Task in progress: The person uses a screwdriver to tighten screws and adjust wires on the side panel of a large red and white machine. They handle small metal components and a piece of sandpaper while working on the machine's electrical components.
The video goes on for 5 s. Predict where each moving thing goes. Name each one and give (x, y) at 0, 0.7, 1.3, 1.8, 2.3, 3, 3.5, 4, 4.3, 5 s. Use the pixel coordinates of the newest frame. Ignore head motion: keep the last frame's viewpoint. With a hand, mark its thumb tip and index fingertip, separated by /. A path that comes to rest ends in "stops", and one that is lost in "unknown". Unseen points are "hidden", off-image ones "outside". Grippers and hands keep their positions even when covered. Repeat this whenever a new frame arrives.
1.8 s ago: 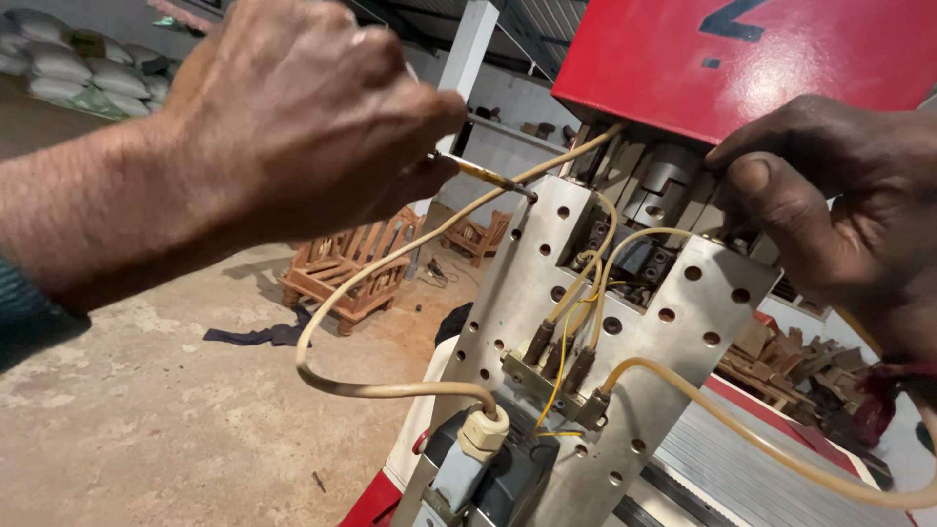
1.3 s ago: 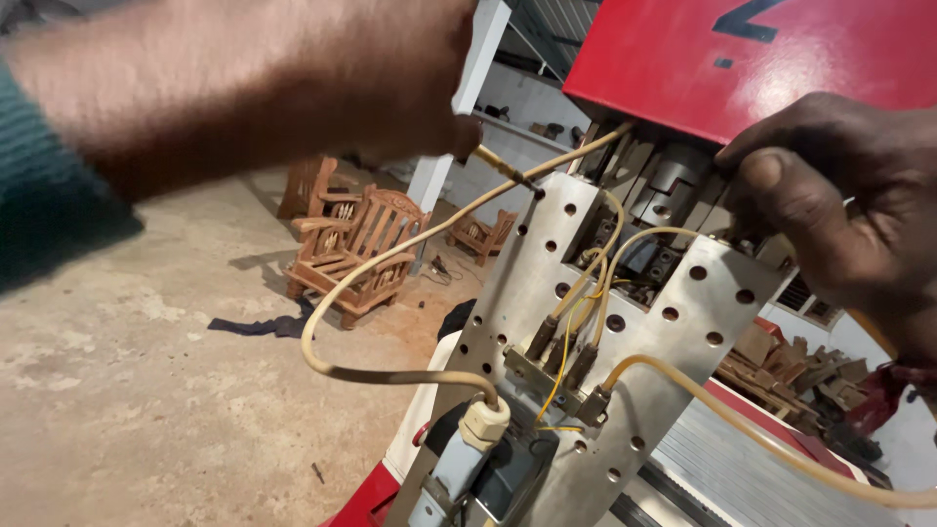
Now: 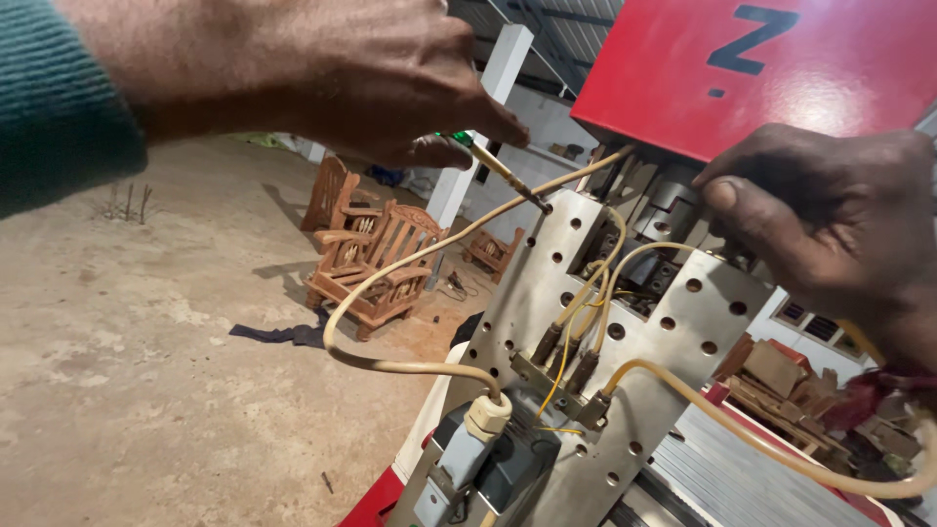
green-handled screwdriver with yellow shaft: (473, 148) (418, 321) (414, 158) (446, 177) (488, 169) (443, 200) (432, 250) (425, 265) (431, 250) (427, 181)
strip of reddish sandpaper: hidden hidden hidden hidden hidden hidden (299, 360) (312, 385) (292, 361) hidden
left hand: (421, 144)/(429, 117) (435, 240)/(431, 226) (398, 180)/(417, 156) (432, 184)/(404, 163) (455, 117)/(413, 103) (435, 203)/(420, 225) (426, 246)/(425, 283) (413, 256)/(421, 292) (422, 255)/(424, 282) (416, 211)/(415, 190)
right hand: (721, 178)/(707, 186) (745, 160)/(718, 167) (754, 176)/(725, 177) (747, 175)/(720, 187) (752, 176)/(722, 183) (756, 175)/(720, 186) (760, 169)/(727, 174) (776, 178)/(750, 185) (771, 179)/(744, 183) (751, 171)/(718, 181)

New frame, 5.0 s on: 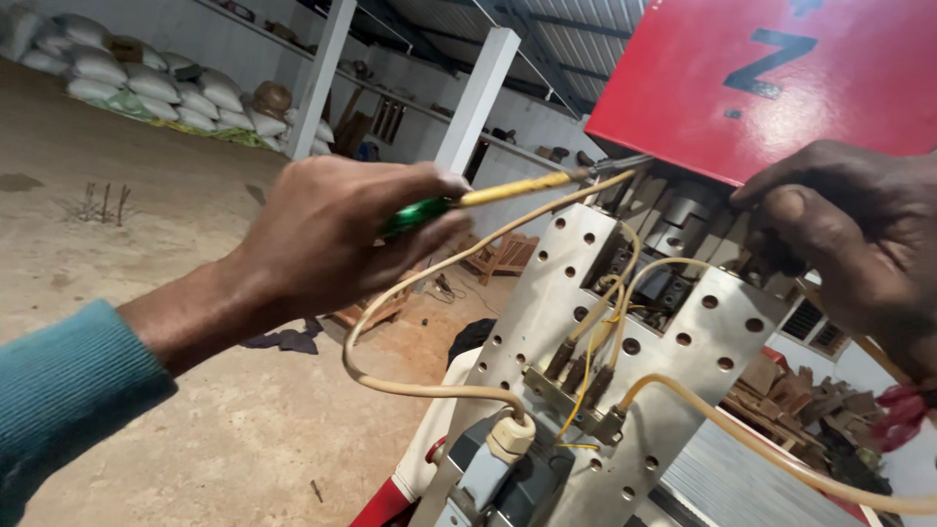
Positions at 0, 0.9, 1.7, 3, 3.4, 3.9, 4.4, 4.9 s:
green-handled screwdriver with yellow shaft: (461, 201) (454, 218) (492, 210) (463, 204) (451, 238) (465, 279) (459, 267) (488, 232)
strip of reddish sandpaper: hidden (257, 178) (304, 130) (278, 197) (293, 301) (349, 409) (281, 370) hidden
left hand: (451, 231)/(447, 208) (424, 237)/(450, 195) (453, 212)/(455, 194) (437, 178)/(411, 229) (445, 219)/(439, 274) (450, 262)/(455, 301) (449, 260)/(439, 310) (481, 256)/(461, 240)

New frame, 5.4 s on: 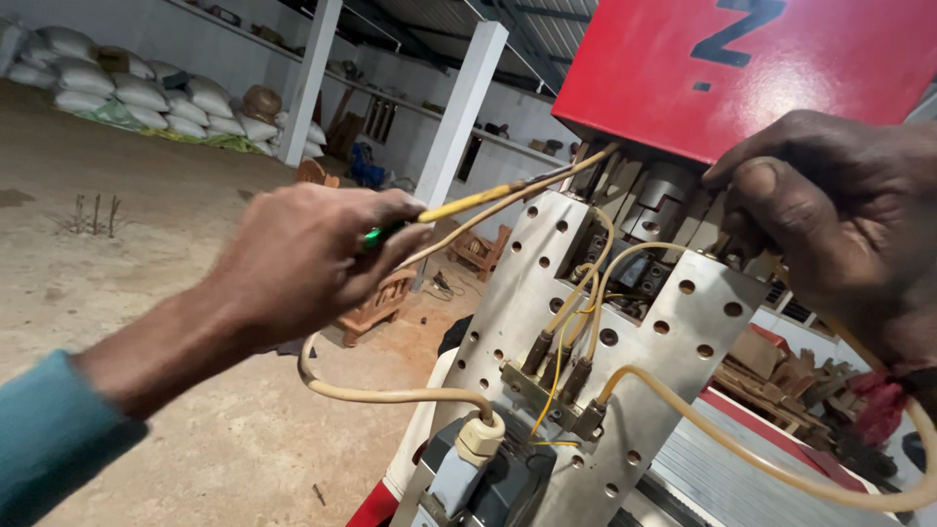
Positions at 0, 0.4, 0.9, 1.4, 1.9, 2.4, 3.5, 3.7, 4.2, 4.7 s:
green-handled screwdriver with yellow shaft: (419, 218) (407, 232) (404, 255) (401, 279) (373, 243) (414, 248) (485, 219) (458, 202) (408, 229) (390, 283)
strip of reddish sandpaper: hidden hidden hidden hidden (165, 195) (191, 196) (231, 120) (240, 104) (219, 239) (234, 369)
left hand: (414, 241)/(410, 228) (382, 259)/(401, 229) (395, 275)/(397, 247) (378, 292)/(387, 266) (355, 265)/(365, 233) (357, 272)/(385, 231) (404, 190)/(383, 181) (402, 184)/(374, 190) (399, 214)/(373, 255) (376, 264)/(382, 317)
right hand: (753, 165)/(724, 180) (736, 172)/(718, 182) (686, 211)/(690, 208) (801, 278)/(786, 242) (730, 198)/(720, 197) (682, 170)/(682, 191) (705, 162)/(698, 183) (704, 165)/(697, 191) (725, 153)/(695, 170) (742, 149)/(719, 161)

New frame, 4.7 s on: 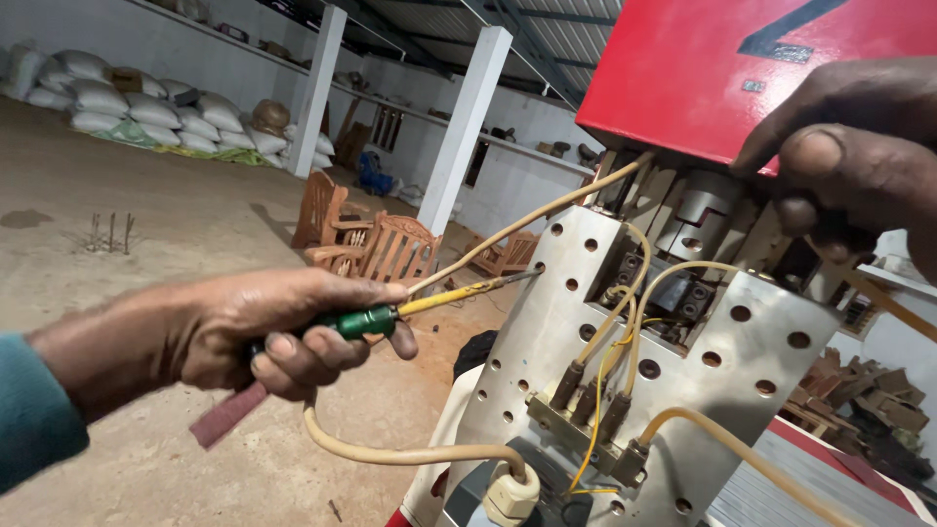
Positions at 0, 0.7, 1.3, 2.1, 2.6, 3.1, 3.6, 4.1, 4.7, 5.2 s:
green-handled screwdriver with yellow shaft: (401, 310) (398, 328) (464, 250) (401, 274) (418, 272) (442, 277) (431, 281) (482, 257) (440, 249) (440, 252)
strip of reddish sandpaper: (230, 414) (237, 461) hidden hidden (176, 217) (205, 227) (191, 246) (203, 241) (217, 234) (223, 279)
left hand: (385, 289)/(393, 348) (384, 309)/(382, 367) (452, 260)/(442, 271) (398, 299)/(397, 276) (371, 283)/(400, 248) (383, 307)/(426, 273) (385, 305)/(430, 269) (436, 251)/(399, 262) (443, 285)/(401, 277) (418, 302)/(422, 250)
right hand: (802, 151)/(769, 165) (808, 147)/(783, 158) (804, 140)/(759, 173) (814, 135)/(763, 175) (795, 145)/(754, 180) (799, 145)/(752, 181) (805, 147)/(758, 173) (809, 140)/(785, 164) (786, 137)/(744, 176) (788, 142)/(756, 169)

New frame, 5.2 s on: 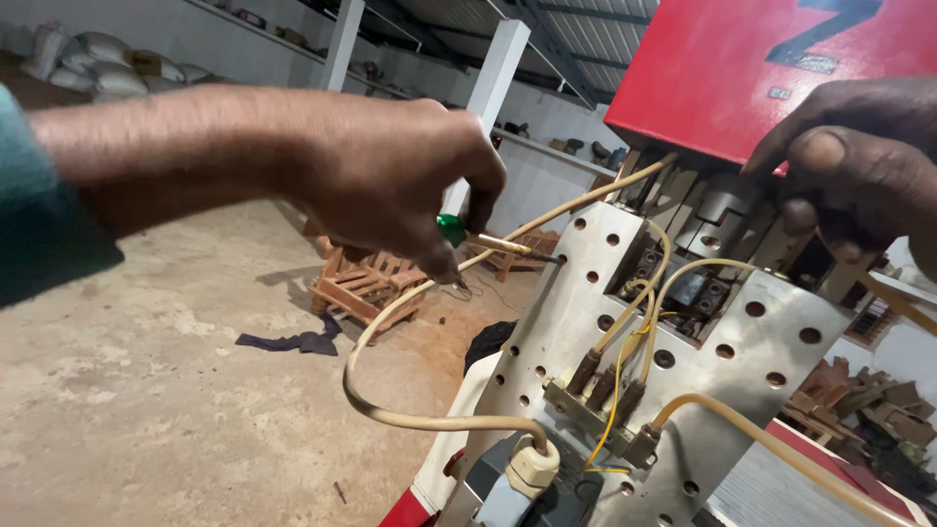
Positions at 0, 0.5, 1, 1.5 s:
green-handled screwdriver with yellow shaft: (470, 236) (436, 261) (460, 252) (454, 273)
strip of reddish sandpaper: (267, 252) (269, 291) (281, 322) (294, 354)
left hand: (448, 281)/(451, 234) (426, 284)/(420, 277) (458, 273)/(428, 271) (455, 259)/(435, 294)
right hand: (807, 144)/(774, 169) (829, 135)/(792, 163) (820, 132)/(780, 164) (820, 188)/(776, 174)

